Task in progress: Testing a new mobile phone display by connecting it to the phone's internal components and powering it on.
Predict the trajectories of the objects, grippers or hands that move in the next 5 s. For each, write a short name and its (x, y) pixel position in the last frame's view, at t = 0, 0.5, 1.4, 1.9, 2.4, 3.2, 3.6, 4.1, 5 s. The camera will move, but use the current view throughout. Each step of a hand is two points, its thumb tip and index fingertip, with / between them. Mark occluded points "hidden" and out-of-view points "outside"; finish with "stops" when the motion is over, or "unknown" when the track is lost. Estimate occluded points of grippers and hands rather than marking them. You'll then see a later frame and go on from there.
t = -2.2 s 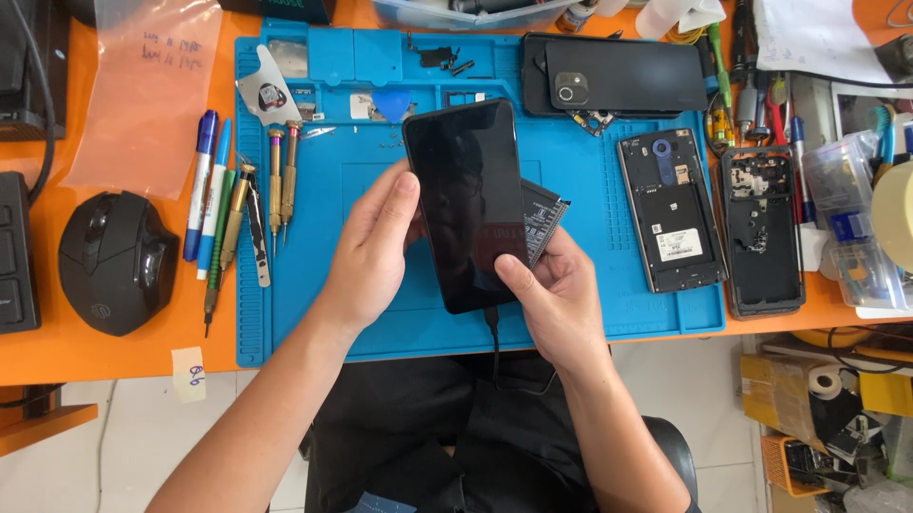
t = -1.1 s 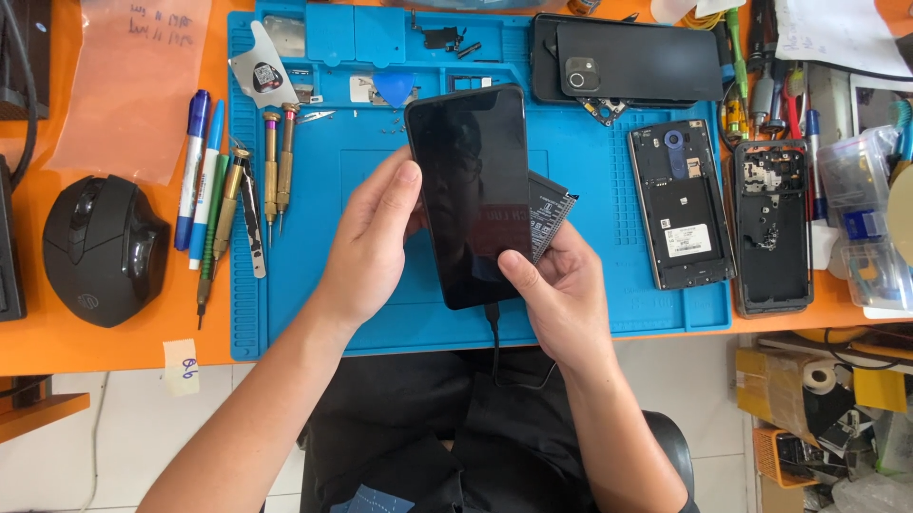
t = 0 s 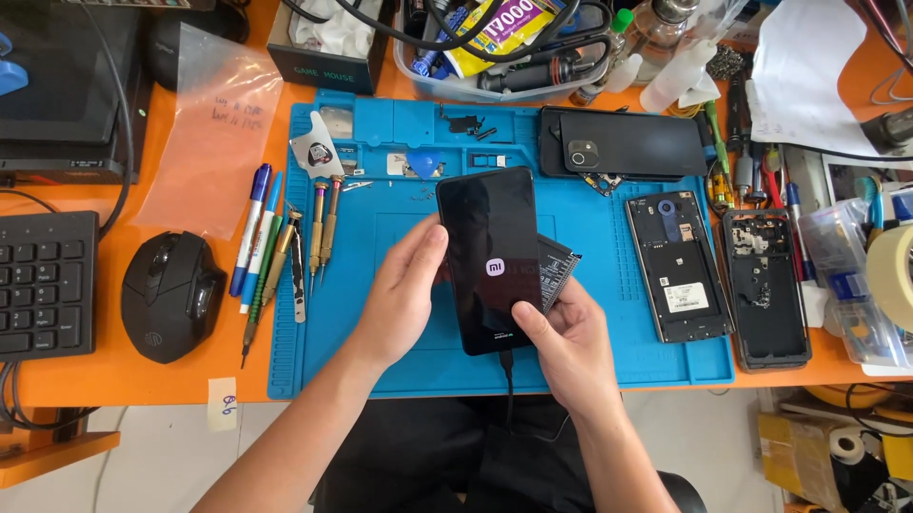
left hand: (444, 234)/(474, 200) (445, 234)/(473, 200) (438, 235)/(468, 203) (443, 234)/(475, 200) (441, 233)/(473, 202) (439, 235)/(469, 204) (445, 233)/(479, 202) (443, 234)/(473, 201) (474, 233)/(488, 204)

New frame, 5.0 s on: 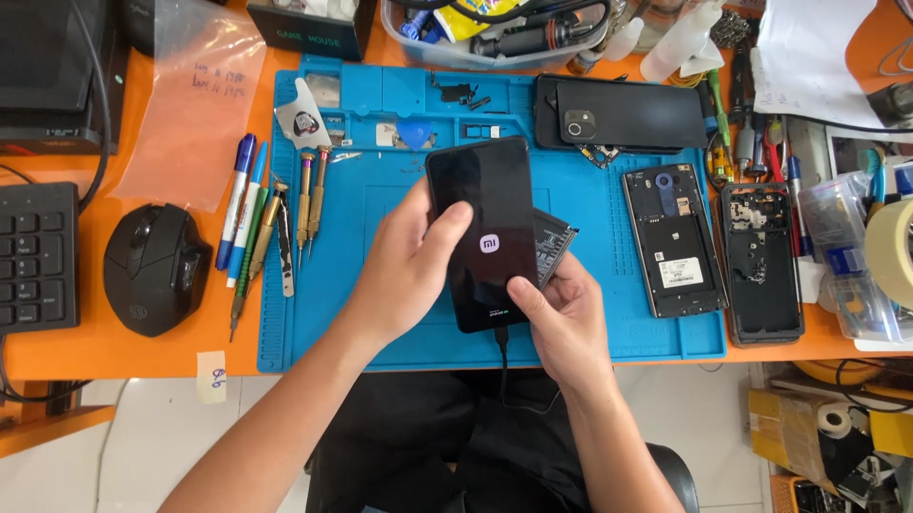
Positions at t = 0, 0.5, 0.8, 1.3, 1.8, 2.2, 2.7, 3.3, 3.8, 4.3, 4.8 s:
left hand: (462, 201)/(478, 171) (445, 136)/(462, 159) (438, 140)/(463, 154) (407, 162)/(434, 153) (421, 172)/(435, 147) stops

